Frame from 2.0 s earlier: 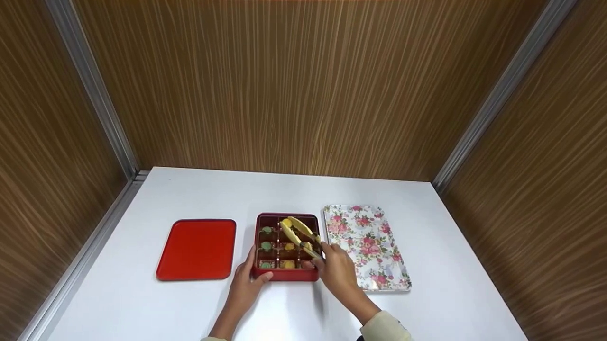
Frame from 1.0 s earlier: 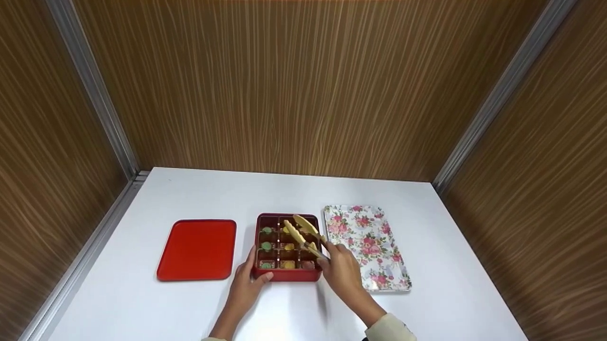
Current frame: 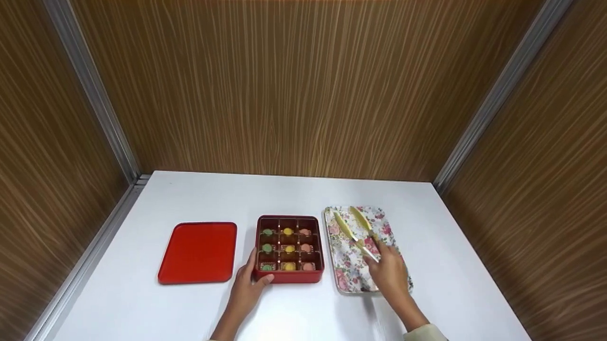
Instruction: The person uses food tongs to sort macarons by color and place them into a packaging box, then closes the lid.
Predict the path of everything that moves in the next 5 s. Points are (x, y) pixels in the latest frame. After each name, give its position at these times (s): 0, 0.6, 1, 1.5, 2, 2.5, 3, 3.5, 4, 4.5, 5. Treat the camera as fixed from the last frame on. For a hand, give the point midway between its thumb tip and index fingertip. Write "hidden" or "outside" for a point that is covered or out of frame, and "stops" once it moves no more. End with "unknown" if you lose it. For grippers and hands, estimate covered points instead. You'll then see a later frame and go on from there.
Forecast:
yellow-tipped food tongs: (364, 239) (405, 242) (422, 252) (426, 258) stops
left hand: (269, 257) (269, 257) (269, 257) (269, 257) (269, 257) (269, 257) (270, 256) (269, 256) (223, 257) (168, 264) (159, 267)
right hand: (375, 245) (415, 246) (429, 256) (433, 263) (434, 264) (436, 260) (410, 245) (330, 232) (267, 230) (230, 244) (224, 241)

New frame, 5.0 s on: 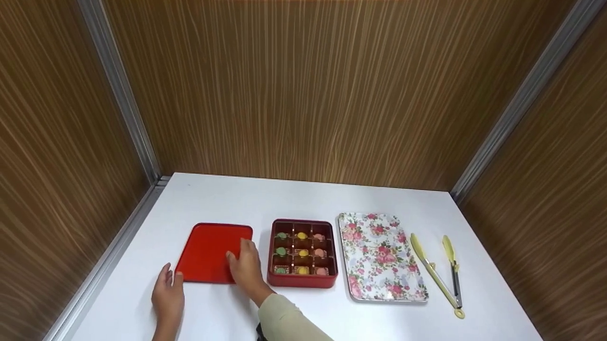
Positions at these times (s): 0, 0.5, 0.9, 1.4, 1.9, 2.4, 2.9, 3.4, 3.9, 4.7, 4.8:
red square lid: (214, 253) (217, 253) (215, 254) (214, 260) (213, 267) (211, 268) (213, 269) (209, 270) (208, 265) (266, 244) (277, 243)
left hand: (177, 265) (180, 267) (184, 266) (177, 271) (175, 277) (175, 278) (175, 280) (174, 283) (171, 279) (230, 257) (243, 256)
right hand: (239, 242) (244, 235) (244, 242) (252, 239) (255, 242) (255, 241) (256, 242) (253, 238) (251, 229) (307, 212) (318, 210)

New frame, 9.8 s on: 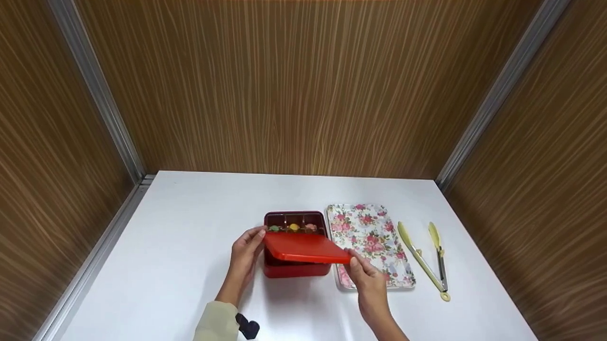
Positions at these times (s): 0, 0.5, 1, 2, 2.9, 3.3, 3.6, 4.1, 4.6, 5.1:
red square lid: (306, 247) (301, 253) (301, 251) (298, 244) (298, 237) stops
left hand: (270, 227) (270, 225) (270, 223) (273, 216) (276, 210) stops
right hand: (355, 250) (347, 258) (340, 258) (333, 254) (330, 249) (329, 250) (329, 249) (329, 248) stops

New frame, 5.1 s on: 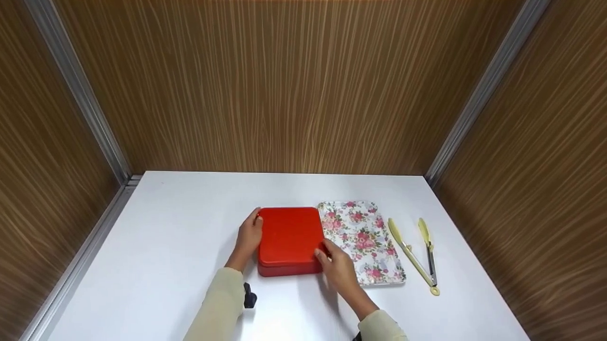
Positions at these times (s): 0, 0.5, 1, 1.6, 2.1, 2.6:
left hand: (264, 209) (282, 228) (280, 233) unknown
right hand: (322, 242) (312, 213) (307, 213) unknown

